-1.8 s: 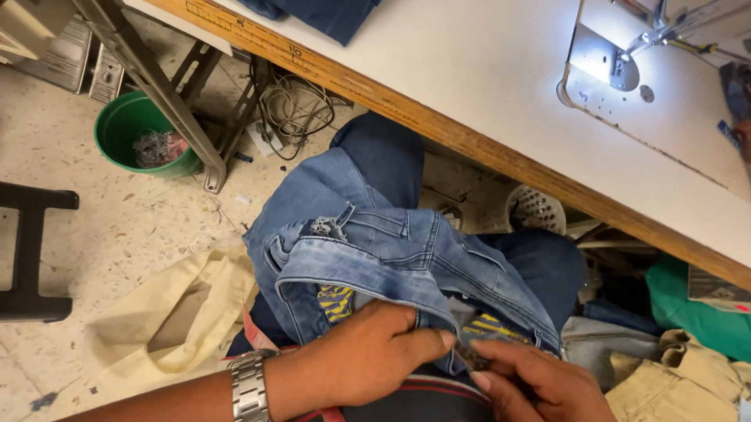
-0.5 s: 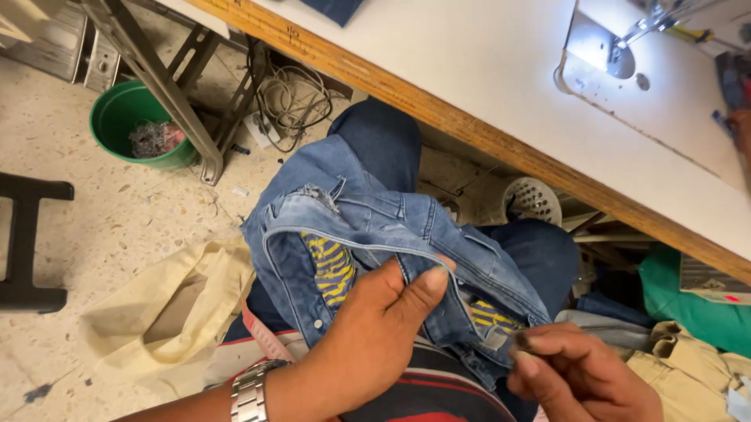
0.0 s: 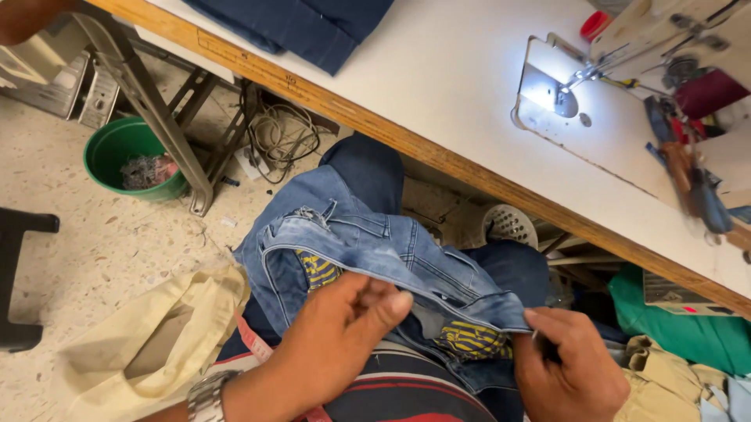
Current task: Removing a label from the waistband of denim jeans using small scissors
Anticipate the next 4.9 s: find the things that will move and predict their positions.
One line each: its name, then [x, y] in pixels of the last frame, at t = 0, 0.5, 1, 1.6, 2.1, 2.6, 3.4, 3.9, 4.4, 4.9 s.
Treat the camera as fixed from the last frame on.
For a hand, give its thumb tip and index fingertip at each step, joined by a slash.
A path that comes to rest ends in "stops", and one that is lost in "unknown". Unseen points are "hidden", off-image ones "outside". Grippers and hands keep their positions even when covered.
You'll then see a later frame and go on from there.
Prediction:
thin metal blade with red end: [544, 346] [609, 343] [578, 364] [560, 340] [492, 359] [486, 323] [491, 321] [511, 305] [551, 311] [601, 318]
left hand: [406, 303]/[404, 302] [410, 316]/[430, 300] [402, 321]/[391, 313] [441, 329]/[425, 339] [447, 361]/[439, 360] [446, 370]/[431, 370] [448, 372]/[428, 372] [437, 370]/[405, 365] [414, 365]/[386, 351] [401, 361]/[380, 348]
right hand: [520, 309]/[525, 315] [594, 293]/[583, 295] [551, 318]/[549, 322] [532, 349]/[522, 327] [492, 365]/[490, 348] [479, 327]/[479, 316] [489, 335]/[487, 325] [507, 319]/[508, 310] [479, 350]/[483, 317] [550, 323]/[543, 325]

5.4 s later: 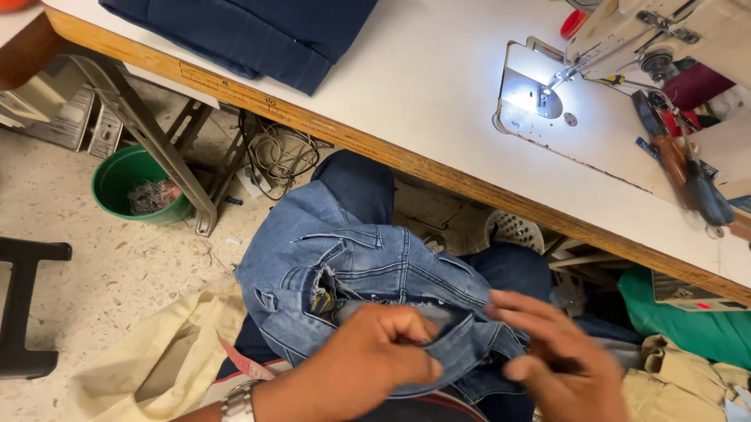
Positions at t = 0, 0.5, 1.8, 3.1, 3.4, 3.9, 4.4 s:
light blue denim jeans: [375, 279] [372, 277] [370, 280] [356, 282] [366, 278] stops
thin metal blade with red end: hidden hidden [519, 327] [472, 338] [474, 349] [536, 345] hidden
left hand: [441, 372]/[426, 365] [451, 359]/[456, 362] [428, 374]/[383, 367] [410, 389]/[360, 360] [404, 388]/[358, 358] [384, 378]/[345, 355] [305, 377]/[274, 364]
right hand: [507, 359]/[503, 318] [488, 345]/[493, 320] [506, 343]/[503, 302] [479, 338]/[489, 361] [479, 338]/[484, 363] [476, 346]/[473, 318] [468, 310]/[471, 329]

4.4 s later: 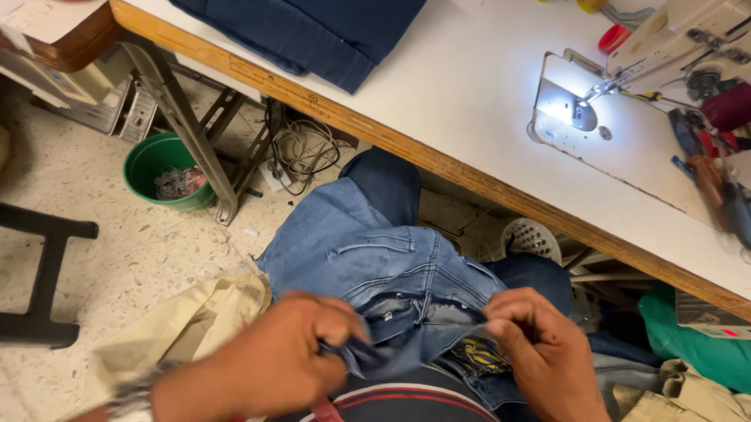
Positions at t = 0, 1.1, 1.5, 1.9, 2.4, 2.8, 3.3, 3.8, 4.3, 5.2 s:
light blue denim jeans: [393, 279] [402, 287] [406, 287] [405, 289] [406, 289] [403, 287] [403, 286] [403, 288] [401, 289] [406, 285]
thin metal blade with red end: hidden [487, 369] hidden hidden hidden [678, 395] [637, 380] hidden hidden hidden
left hand: [335, 370]/[308, 354] [414, 357]/[401, 355] [461, 365]/[444, 376] [463, 397]/[456, 391] [473, 409]/[461, 401] [450, 382]/[437, 383] [463, 386]/[437, 405] [461, 384]/[425, 411] [450, 383]/[434, 401] [483, 395]/[443, 375]
right hand: [496, 318]/[497, 338] [469, 375]/[462, 369] [517, 357]/[515, 343] [512, 370]/[500, 376] [496, 397]/[490, 392] [607, 353]/[604, 385] [565, 348]/[547, 358] [489, 404]/[490, 391] [486, 379]/[482, 374] [530, 368]/[525, 363]

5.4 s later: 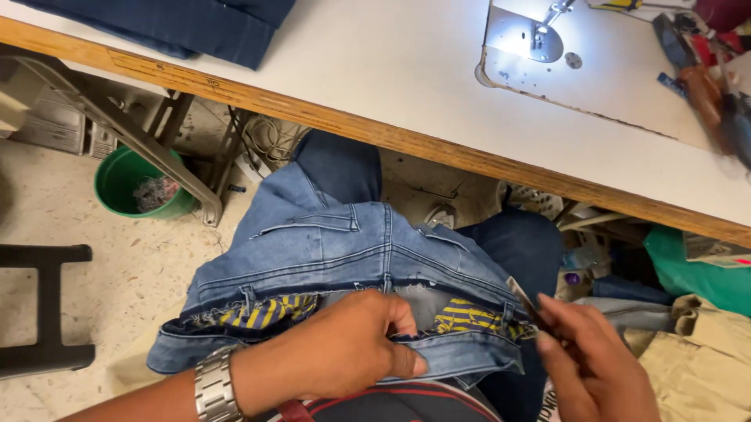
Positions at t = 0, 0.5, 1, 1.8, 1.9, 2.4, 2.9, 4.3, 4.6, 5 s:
light blue denim jeans: [358, 270] [354, 274] [349, 268] [351, 286] [337, 268] [345, 282] stops
thin metal blade with red end: [534, 314] [494, 359] [477, 338] [488, 356] [470, 327] [539, 360] hidden [550, 328] [613, 326] [510, 383]
left hand: [423, 369]/[406, 348] [441, 368]/[427, 375] [447, 368]/[430, 387] [445, 399]/[448, 410] [438, 389]/[430, 407] [444, 394]/[429, 408] [439, 398]/[441, 405] [385, 392]/[370, 399] [380, 387]/[360, 394] [375, 403]/[358, 409]
right hand: [532, 339]/[533, 298] [486, 369]/[479, 341] [482, 354]/[477, 342] [494, 366]/[495, 359] [478, 365]/[480, 359] [507, 365]/[509, 352] [483, 371]/[478, 374] [503, 326]/[496, 330] [570, 298]/[544, 325] [462, 361]/[449, 348]

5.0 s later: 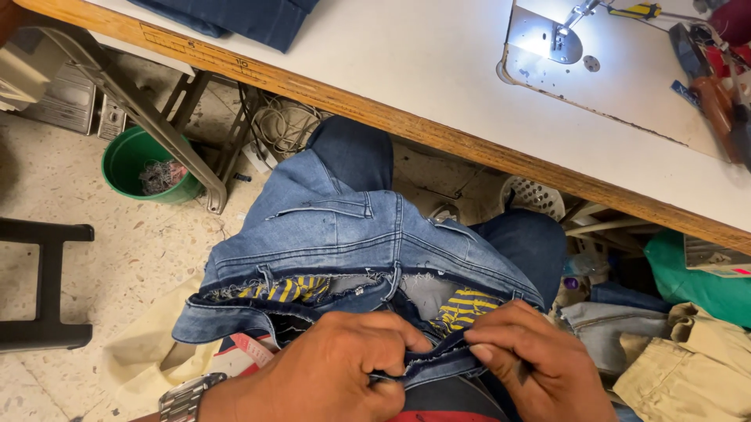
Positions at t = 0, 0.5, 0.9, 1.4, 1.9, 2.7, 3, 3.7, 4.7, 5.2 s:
light blue denim jeans: [366, 260] [365, 260] [363, 260] [364, 260] [365, 259] [367, 257] [383, 241] [414, 206] [386, 217] [378, 215]
thin metal blade with red end: [522, 369] [483, 372] [494, 377] [488, 369] [526, 348] [564, 283] [575, 265] [652, 111] [647, 124] [647, 124]
left hand: [391, 381]/[375, 384] [391, 392]/[373, 395] [391, 402]/[371, 403] [395, 404]/[371, 406] [393, 395]/[380, 398] [410, 350]/[393, 335] [402, 262]/[392, 251] [423, 217]/[424, 202] [398, 214]/[403, 215] [410, 247]/[403, 246]
right hand: [475, 347]/[462, 333] [488, 360]/[448, 332] [481, 345]/[464, 327] [503, 346]/[454, 325] [491, 351]/[487, 316] [577, 291]/[567, 289] [561, 263]/[563, 258] [634, 116]/[662, 97] [468, 250]/[468, 250] [470, 271]/[478, 268]

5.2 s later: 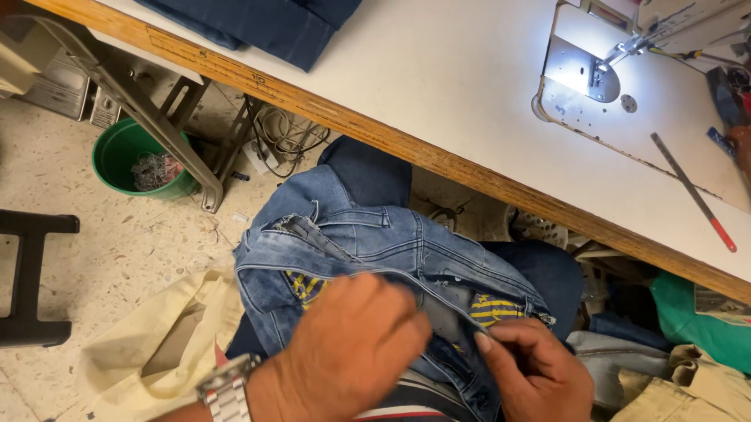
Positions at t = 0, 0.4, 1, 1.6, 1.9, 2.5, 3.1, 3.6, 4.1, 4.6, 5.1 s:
thin metal blade with red end: [693, 192] [693, 192] [693, 192] [693, 192] [693, 192] [693, 192] [693, 192] [693, 192] [695, 182] [520, 359] [500, 359]
left hand: [426, 324]/[417, 319] [425, 310]/[414, 317] [419, 309]/[416, 305] [434, 319]/[415, 311] [427, 318]/[421, 326] [433, 325]/[430, 310] [439, 311]/[434, 311] [461, 304]/[464, 299] [457, 307]/[462, 304] [469, 327]/[472, 323] [475, 336]/[476, 329]
right hand: [484, 333]/[492, 331] [488, 349]/[490, 335] [476, 359]/[483, 338] [461, 327]/[459, 310] [483, 314]/[484, 300] [459, 363]/[459, 346] [441, 348]/[453, 341] [588, 280]/[590, 278] [695, 198]/[695, 169] [518, 380]/[525, 333] [512, 389]/[511, 341]

